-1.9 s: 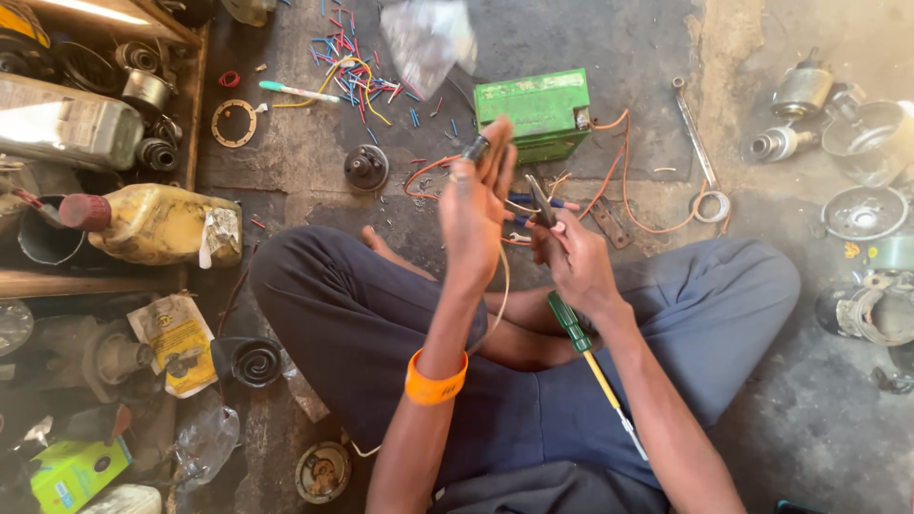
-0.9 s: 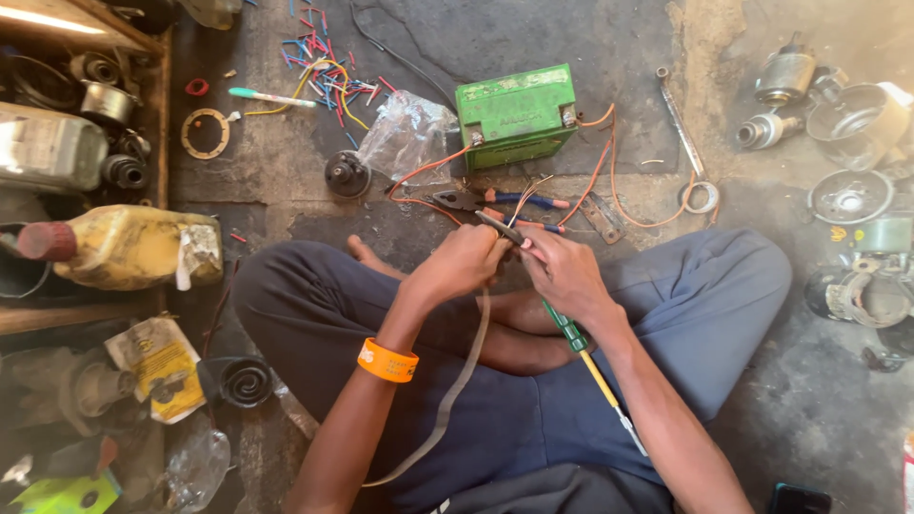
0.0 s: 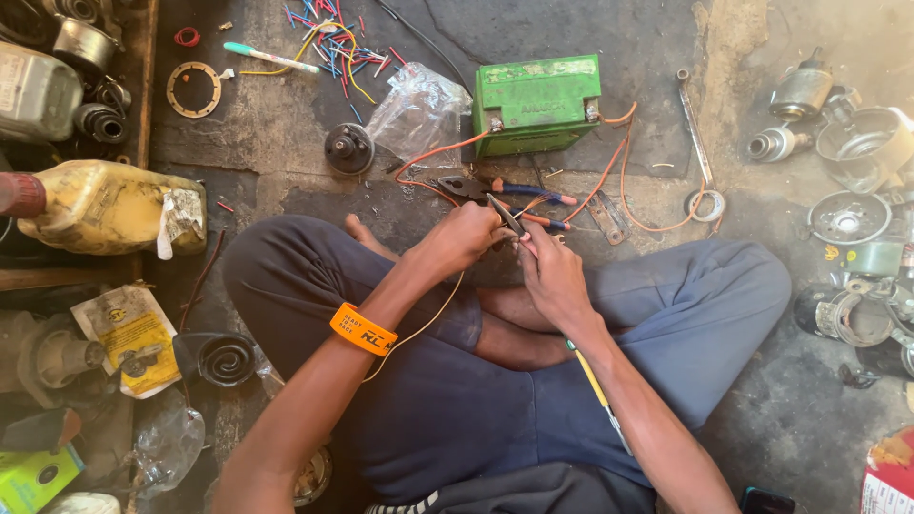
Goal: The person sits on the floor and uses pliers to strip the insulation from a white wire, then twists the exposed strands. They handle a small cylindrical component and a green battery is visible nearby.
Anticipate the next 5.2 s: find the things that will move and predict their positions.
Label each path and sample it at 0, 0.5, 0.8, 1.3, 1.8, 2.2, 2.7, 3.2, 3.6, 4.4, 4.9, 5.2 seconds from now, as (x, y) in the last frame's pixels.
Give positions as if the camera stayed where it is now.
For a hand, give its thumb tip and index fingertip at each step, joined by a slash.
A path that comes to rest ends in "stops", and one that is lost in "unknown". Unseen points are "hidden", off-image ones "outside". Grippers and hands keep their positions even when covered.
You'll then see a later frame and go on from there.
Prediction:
white wire: (457, 286) (460, 286) (454, 288) (454, 289) (461, 291) (473, 321) (465, 306) (476, 268) (497, 274) (493, 267) stops
red-handled needle-nose pliers: (520, 231) (526, 227) (524, 229) (524, 226) (527, 225) (540, 216) (743, 172) (556, 219) (535, 227) stops
left hand: (512, 235)/(491, 238) (515, 232)/(497, 237) (513, 235)/(492, 230) (518, 232)/(498, 229) (518, 228)/(508, 217) (532, 228)/(514, 225) (495, 290)/(478, 299) (488, 220)/(495, 186) (513, 219)/(502, 204) (504, 210)/(503, 191) (503, 207)/(504, 183) (500, 209)/(506, 177)
right hand: (521, 245)/(521, 230) (523, 242)/(523, 219) (524, 242)/(525, 222) (527, 239)/(526, 225) (527, 237)/(530, 219) (546, 233)/(550, 205) (732, 164)/(708, 169) (558, 232)/(560, 226) (538, 242)/(530, 213) (537, 238)/(538, 213) (531, 233)/(534, 210) (530, 232)/(528, 209)

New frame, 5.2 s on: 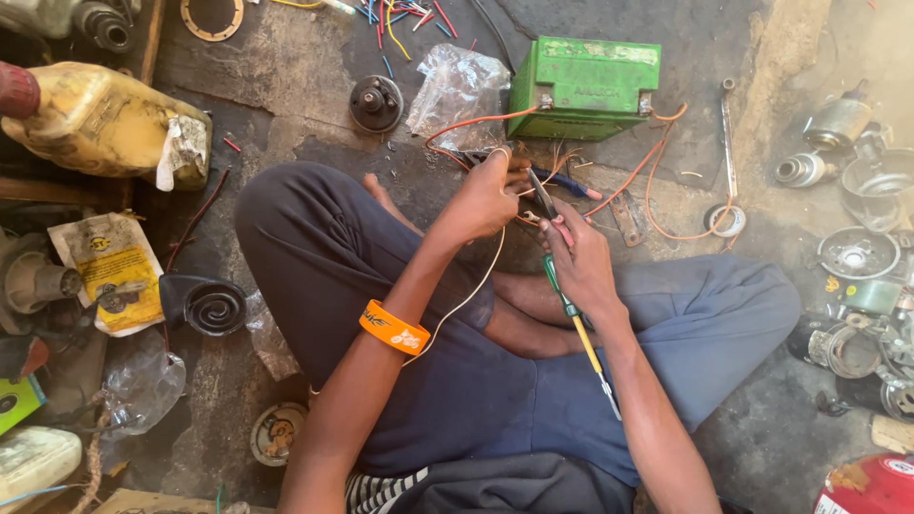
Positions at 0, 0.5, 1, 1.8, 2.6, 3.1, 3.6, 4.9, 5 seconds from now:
white wire: (498, 253) (501, 254) (508, 261) (512, 262) (509, 264) (497, 240) (499, 285) (535, 306) (533, 308)
red-handled needle-nose pliers: (553, 216) (543, 217) (539, 219) (542, 222) (541, 221) (566, 201) (579, 193) (553, 233) (554, 239)
left hand: (511, 194)/(523, 162) (509, 204)/(523, 163) (524, 212)/(523, 171) (526, 214)/(537, 175) (530, 206)/(524, 174) (514, 140)/(534, 134) (561, 165)/(588, 201) (537, 236)/(527, 241) (541, 248)/(532, 259)
right hand: (544, 224)/(545, 200) (539, 233)/(543, 197) (541, 236)/(542, 194) (534, 233)/(540, 224) (535, 236)/(537, 222) (547, 215)/(543, 214) (569, 220)/(561, 204) (548, 240)/(545, 218) (547, 244)/(543, 228)

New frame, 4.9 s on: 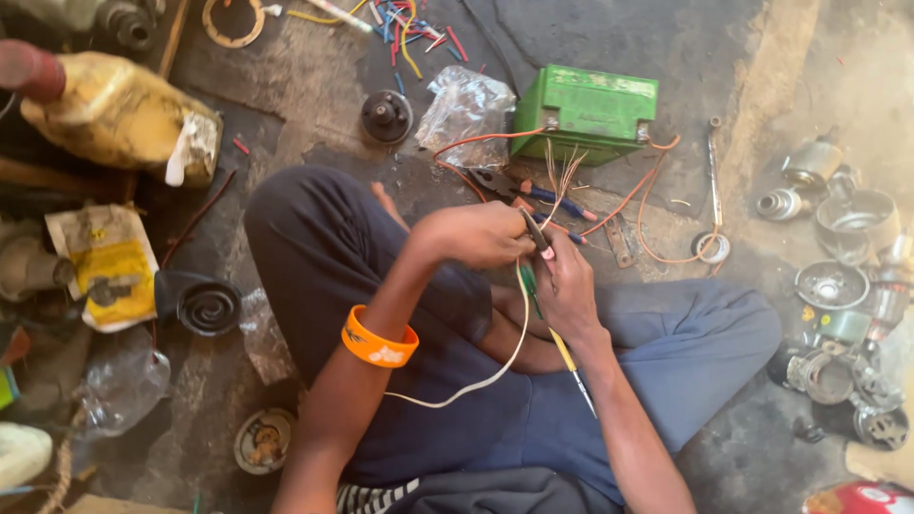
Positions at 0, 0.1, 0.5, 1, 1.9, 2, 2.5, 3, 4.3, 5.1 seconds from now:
white wire: (524, 317) (522, 319) (517, 316) (512, 309) (518, 310) (517, 307) (511, 301) (513, 303) (507, 322) (480, 309)
red-handled needle-nose pliers: (544, 247) (545, 252) (551, 252) (535, 244) (538, 246) (538, 246) (541, 241) (536, 241) (555, 301) (563, 292)
left hand: (529, 249)/(519, 254) (533, 261)/(523, 271) (541, 260)/(529, 286) (531, 251)/(545, 254) (541, 259)/(509, 259) (543, 256)/(505, 262) (550, 253)/(526, 259) (545, 253)/(532, 258) (537, 304)/(497, 316) (550, 226)/(540, 226)
right hand: (539, 253)/(537, 232) (538, 257)/(535, 242) (524, 264)/(536, 228) (531, 256)/(527, 245) (538, 255)/(537, 240) (535, 257)/(537, 243) (539, 254)/(550, 220) (539, 255)/(553, 216) (549, 322)/(542, 279) (555, 304)/(549, 270)

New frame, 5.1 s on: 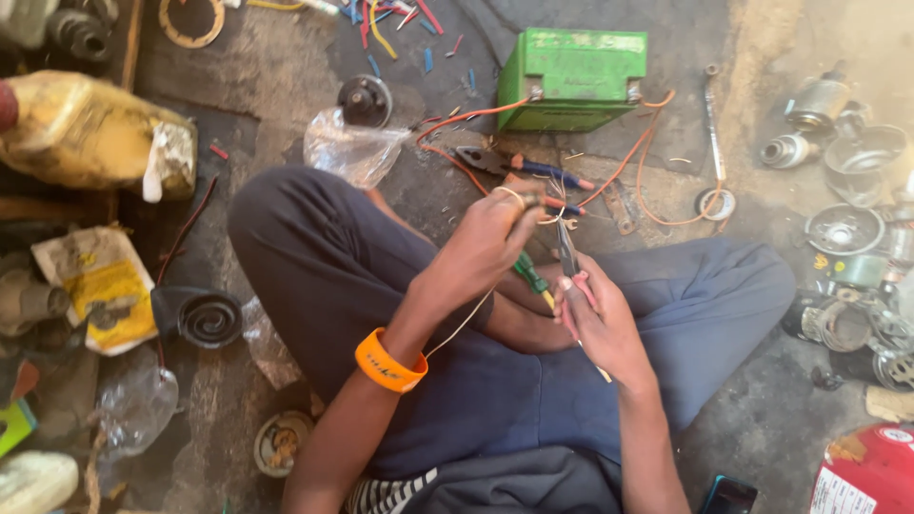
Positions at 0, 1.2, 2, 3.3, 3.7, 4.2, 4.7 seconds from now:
white wire: (483, 300) (489, 333) (489, 311) (467, 312) (503, 313) (529, 220) (527, 213)
red-handled needle-nose pliers: (571, 270) (599, 289) (572, 244) (602, 219) (555, 226) (566, 235) (565, 231)
left hand: (548, 207)/(538, 207) (582, 252)/(585, 205) (554, 229)/(559, 180) (585, 263)/(575, 305) (552, 166)/(559, 166) (550, 238)/(523, 243) (548, 232)/(520, 237)
right hand: (563, 284)/(554, 248) (577, 301)/(583, 260) (557, 259)/(557, 215) (580, 231)/(592, 188) (549, 239)/(544, 211) (568, 254)/(567, 227) (561, 244)/(566, 222)

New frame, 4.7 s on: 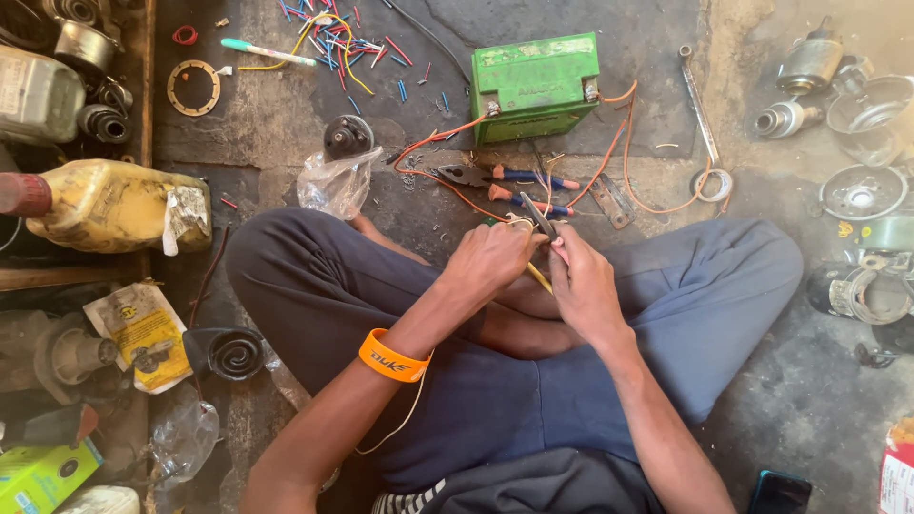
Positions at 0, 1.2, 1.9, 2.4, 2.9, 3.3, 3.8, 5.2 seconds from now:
white wire: (517, 223) (484, 287) (477, 341) (512, 200) (431, 347) (425, 337) (421, 370) (458, 308)
left hand: (539, 238)/(515, 247) (443, 184)/(483, 171) (530, 217)/(534, 212) (536, 234)/(528, 226) (518, 250)/(510, 253) (530, 252)/(502, 255) (532, 242)/(506, 246) (521, 213)/(521, 191)
right hand: (551, 249)/(553, 227) (532, 252)/(525, 236) (547, 249)/(547, 214) (555, 246)/(550, 212) (554, 257)/(548, 223) (542, 258)/(541, 227) (539, 257)/(539, 227) (555, 235)/(549, 217)

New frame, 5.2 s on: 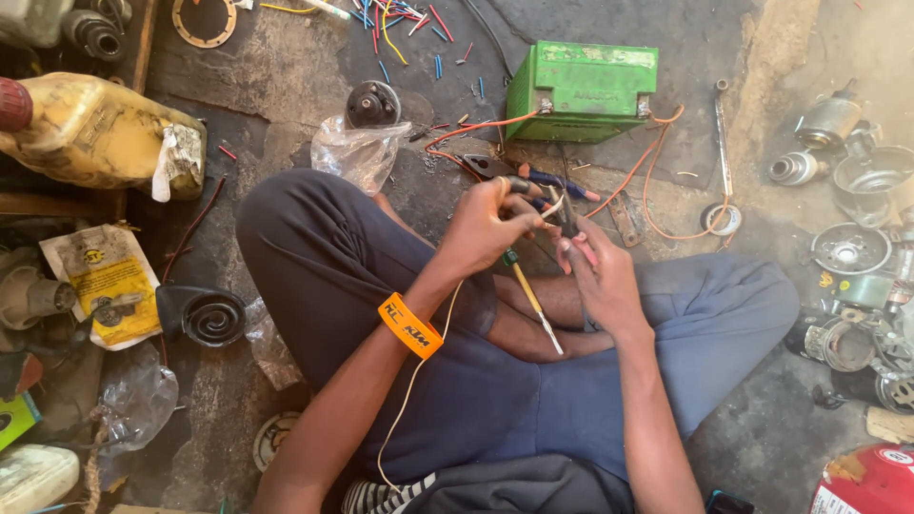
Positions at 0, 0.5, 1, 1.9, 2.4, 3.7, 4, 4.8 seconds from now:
red-handled needle-nose pliers: (573, 234) (583, 236) (583, 237) (575, 235) (559, 236) (613, 226) (605, 230) (542, 260)
left hand: (537, 216)/(537, 194) (528, 204)/(527, 182) (519, 189)/(520, 171) (530, 198)/(526, 176) (530, 199)/(536, 181) (515, 188)/(521, 167) (509, 189)/(511, 164) (511, 188)/(515, 158)
right hand: (566, 245)/(562, 225) (576, 246)/(565, 226) (576, 248)/(563, 237) (559, 241)/(558, 209) (547, 245)/(554, 221) (607, 223)/(598, 201) (599, 226)/(591, 200) (543, 254)/(518, 251)

